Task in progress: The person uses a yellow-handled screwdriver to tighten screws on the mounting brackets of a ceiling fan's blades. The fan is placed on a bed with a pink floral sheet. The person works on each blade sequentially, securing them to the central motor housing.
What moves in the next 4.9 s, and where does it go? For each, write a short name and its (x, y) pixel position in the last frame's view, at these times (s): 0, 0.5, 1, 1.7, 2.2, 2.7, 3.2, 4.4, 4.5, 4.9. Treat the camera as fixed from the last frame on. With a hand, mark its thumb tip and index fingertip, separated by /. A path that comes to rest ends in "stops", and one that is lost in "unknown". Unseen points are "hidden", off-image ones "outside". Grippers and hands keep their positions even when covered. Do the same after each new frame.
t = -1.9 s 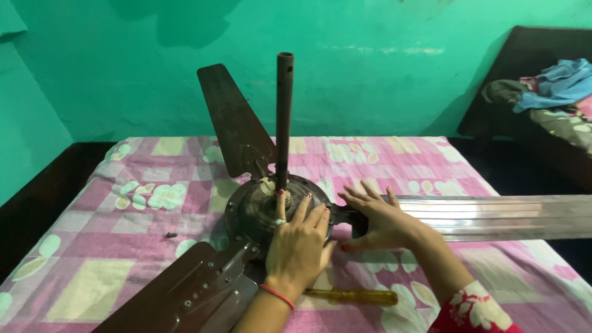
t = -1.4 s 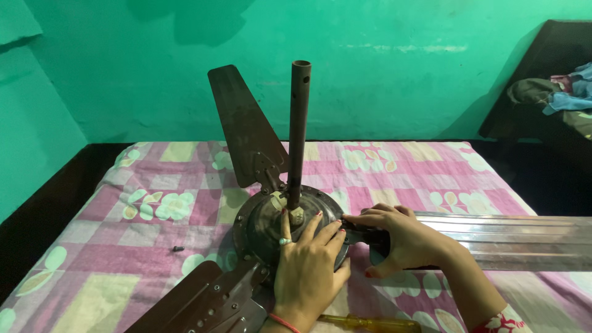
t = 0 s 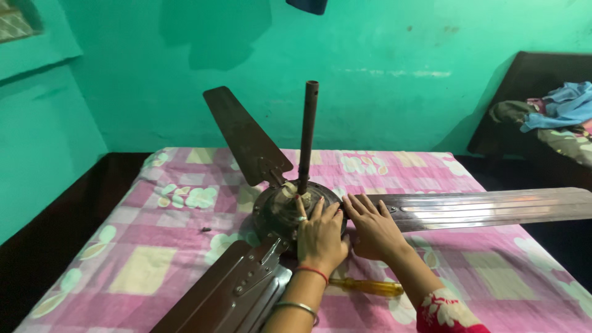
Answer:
yellow-handled screwdriver: (352, 285) (352, 285) (352, 285) (352, 285) (352, 285) (352, 285) (375, 284) (331, 178) (333, 177) (343, 159)
left hand: (347, 236)/(342, 211) (236, 212)/(238, 209) (201, 266)/(183, 234) (199, 264)/(184, 231) (200, 262)/(184, 231) (311, 239)/(312, 240) (352, 287)/(357, 279) (333, 182)/(325, 161) (334, 181)/(326, 159) (344, 163)/(333, 142)
right hand: (359, 243)/(346, 196) (282, 215)/(274, 201) (214, 230)/(202, 224) (214, 227)/(206, 226) (269, 202)/(261, 193) (369, 221)/(364, 212) (367, 218)/(365, 208) (346, 217)/(343, 214) stops

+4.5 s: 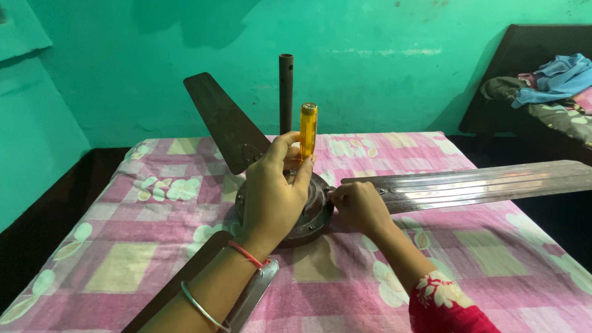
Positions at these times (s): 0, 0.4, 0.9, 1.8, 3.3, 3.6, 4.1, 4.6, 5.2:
yellow-handled screwdriver: (307, 152) (319, 131) (329, 128) (340, 131) (353, 129) (349, 130) (346, 126) (339, 124) (344, 121)
left hand: (313, 158)/(304, 135) (322, 138)/(310, 116) (332, 135)/(320, 115) (337, 139)/(328, 92) (355, 137)/(355, 88) (355, 133)/(351, 90) (349, 129)/(349, 85) (342, 127)/(338, 77) (345, 132)/(339, 80)

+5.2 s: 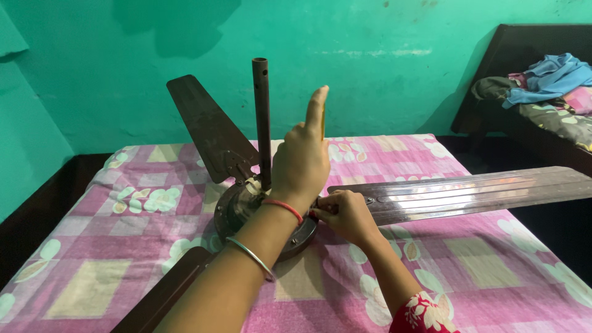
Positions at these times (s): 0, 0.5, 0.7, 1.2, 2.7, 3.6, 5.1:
yellow-handled screwdriver: (324, 134) (323, 134) (326, 140) (308, 147) (312, 200) (312, 200) (310, 205)
left hand: (329, 142)/(322, 87) (321, 145)/(321, 92) (336, 141)/(331, 90) (318, 144)/(310, 95) (309, 203)/(303, 203) (310, 202)/(303, 204) (311, 207)/(311, 207)
right hand: (314, 212)/(317, 204) (314, 212)/(315, 202) (314, 213)/(315, 203) (311, 218)/(313, 208) (357, 230)/(320, 201) (358, 230)/(322, 201) (352, 241)/(323, 201)

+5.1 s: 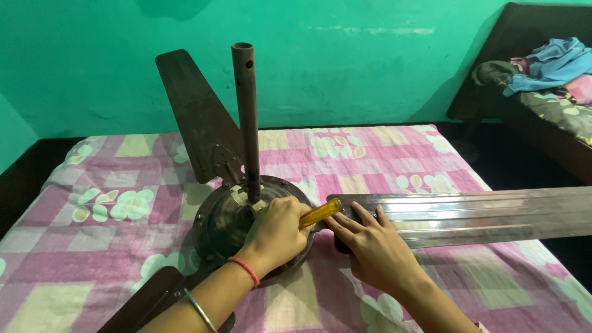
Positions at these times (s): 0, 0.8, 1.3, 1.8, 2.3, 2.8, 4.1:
yellow-handled screwdriver: (311, 217) (318, 221) (317, 226) (306, 212) (318, 143) (314, 169) (332, 161)
left hand: (312, 221)/(312, 219) (309, 222)/(316, 222) (310, 227)/(318, 222) (314, 218)/(308, 212) (342, 147)/(315, 111) (329, 169)/(296, 110) (348, 155)/(344, 94)
right hand: (358, 256)/(325, 211) (331, 230)/(326, 224) (316, 234)/(316, 216) (313, 234)/(318, 225) (311, 235)/(317, 228) stops

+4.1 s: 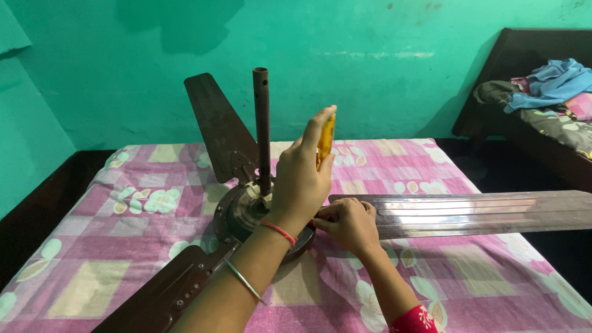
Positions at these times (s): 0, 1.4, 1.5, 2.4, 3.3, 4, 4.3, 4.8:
yellow-handled screwdriver: (323, 154) (325, 151) (327, 153) (313, 158) (303, 203) stops
left hand: (336, 150)/(330, 102) (337, 155)/(331, 108) (340, 152)/(334, 104) (323, 160)/(314, 113) (280, 221)/(294, 191) (280, 222)/(295, 191) (280, 220)/(295, 190) (288, 220)/(293, 194)
right hand: (311, 223)/(314, 220) (312, 219)/(314, 216) (312, 218)/(313, 216) (312, 224)/(313, 221) (322, 211)/(315, 205) (326, 221)/(316, 215) (324, 222)/(312, 220) (318, 220)/(312, 211)

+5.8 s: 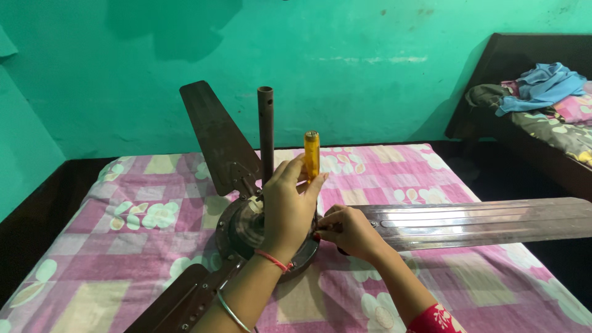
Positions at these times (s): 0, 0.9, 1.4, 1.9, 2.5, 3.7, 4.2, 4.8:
yellow-handled screwdriver: (313, 172) (319, 173) hidden hidden (326, 169) (316, 162) stops
left hand: (325, 175)/(311, 152) (331, 172)/(312, 137) (349, 169)/(346, 126) (347, 168)/(341, 125) (334, 171)/(332, 121) (330, 161)/(325, 117) (329, 162)/(320, 117) (329, 164)/(325, 117)
right hand: (321, 237)/(316, 227) (322, 236)/(316, 228) (324, 233)/(329, 226) (320, 237)/(328, 234) (317, 236)/(313, 227) (330, 231)/(343, 240) (368, 231)/(360, 231) (360, 233)/(352, 233)

